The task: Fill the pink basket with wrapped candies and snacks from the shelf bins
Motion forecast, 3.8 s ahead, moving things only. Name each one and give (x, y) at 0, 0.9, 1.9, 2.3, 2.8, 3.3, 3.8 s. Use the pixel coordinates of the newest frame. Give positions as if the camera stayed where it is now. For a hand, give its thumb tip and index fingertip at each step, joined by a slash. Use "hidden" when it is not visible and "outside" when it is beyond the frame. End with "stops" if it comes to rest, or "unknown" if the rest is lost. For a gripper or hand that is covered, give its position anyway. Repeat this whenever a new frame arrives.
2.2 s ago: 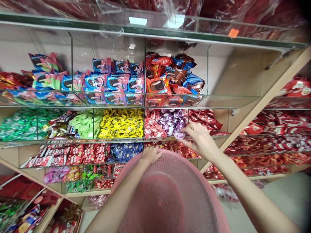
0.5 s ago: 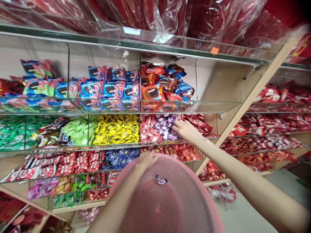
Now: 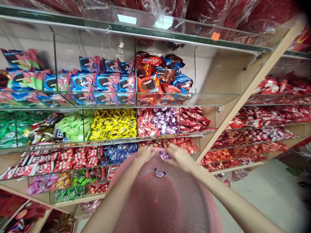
pink plastic basket: (162, 197) (156, 196) (172, 193) (169, 192) (172, 192) (172, 194) (176, 199)
purple and white wrapped candy: (159, 173) (156, 175) (169, 177) stops
purple and white wrapped candy: (165, 156) (156, 169) (167, 171) stops
left hand: (156, 150)/(153, 146) (154, 151)/(150, 149) (161, 155)/(155, 153) stops
right hand: (166, 159)/(167, 155) (162, 160)/(162, 158) (168, 169)/(168, 173) (167, 172)/(164, 175) (173, 122)/(168, 117) (171, 116)/(169, 113) (176, 134)/(173, 125)

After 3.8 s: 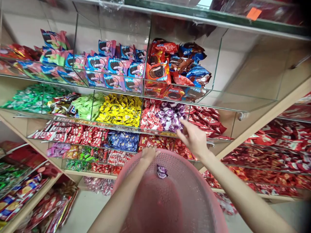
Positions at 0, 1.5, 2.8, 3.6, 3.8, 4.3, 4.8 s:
pink plastic basket: (165, 199) (160, 194) (157, 202) (156, 193) (157, 194) (158, 193) (159, 197)
purple and white wrapped candy: (179, 126) (148, 174) stops
left hand: (160, 152)/(155, 149) (153, 152)/(151, 149) (152, 153)/(149, 149) stops
right hand: (178, 131)/(177, 121) (174, 119)/(175, 112) (155, 170)/(156, 165) (152, 158)/(155, 156) (162, 129)/(163, 129) (160, 118)/(160, 110) (164, 120)/(165, 111)

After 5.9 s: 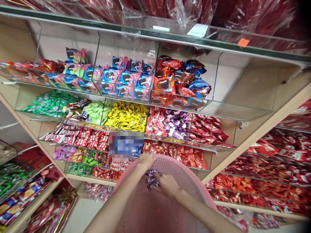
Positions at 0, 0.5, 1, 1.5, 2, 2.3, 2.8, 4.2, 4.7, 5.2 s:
purple and white wrapped candy: hidden hidden hidden (174, 130) (166, 185) (165, 185) (164, 186) (165, 186) hidden hidden
purple and white wrapped candy: hidden hidden hidden hidden hidden hidden hidden (166, 157) (158, 178) (158, 179)
right hand: (153, 186)/(156, 178) (168, 127)/(174, 125) (165, 128)/(171, 129) (173, 132)/(176, 131) (171, 188)/(170, 185) (169, 189)/(167, 185) (171, 143)/(169, 141) (168, 161)/(165, 153) (159, 183)/(160, 176) (166, 145)/(168, 145)

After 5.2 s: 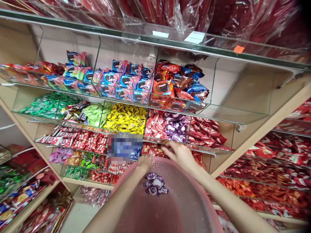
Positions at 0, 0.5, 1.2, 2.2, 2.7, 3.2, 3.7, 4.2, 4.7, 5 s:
purple and white wrapped candy: hidden hidden (172, 130) (162, 162) (159, 174) (159, 173) hidden hidden hidden hidden
purple and white wrapped candy: hidden hidden hidden hidden hidden (175, 135) (165, 172) (166, 183) (169, 186) (169, 186)
right hand: (165, 149)/(167, 149) (171, 131)/(174, 126) (171, 134)/(172, 128) unknown

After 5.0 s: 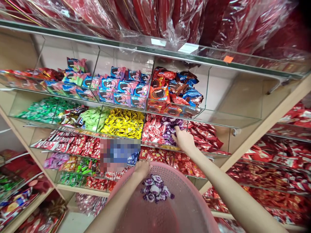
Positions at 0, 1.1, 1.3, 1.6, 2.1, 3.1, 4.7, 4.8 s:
purple and white wrapped candy: hidden (167, 178) (165, 188) (163, 188) hidden hidden hidden hidden
purple and white wrapped candy: hidden hidden hidden hidden hidden (167, 136) (164, 178) (163, 179)
right hand: (173, 134)/(177, 130) (168, 179)/(168, 179) (165, 187)/(165, 189) (164, 187)/(163, 187) (166, 175)/(164, 170) (166, 138)/(167, 134) (166, 181)/(168, 180) (166, 181)/(167, 180)

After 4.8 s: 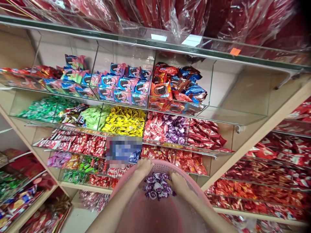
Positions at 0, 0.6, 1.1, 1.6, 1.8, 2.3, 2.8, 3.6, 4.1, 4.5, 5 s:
pink plastic basket: (159, 208) (159, 206) (159, 203) (160, 205) (159, 205) (159, 207) (159, 208) (162, 213) stops
purple and white wrapped candy: hidden hidden hidden hidden hidden (175, 129) (175, 129) (172, 148) hidden hidden hidden
right hand: (168, 179)/(169, 177) (173, 137)/(173, 134) (171, 123)/(168, 120) (176, 127)/(172, 120) (177, 128)/(174, 121) (179, 136)/(176, 129) (178, 135)/(178, 129) (173, 154)/(172, 147) (159, 180)/(158, 178) (155, 179)/(158, 175) (179, 138)/(174, 132)

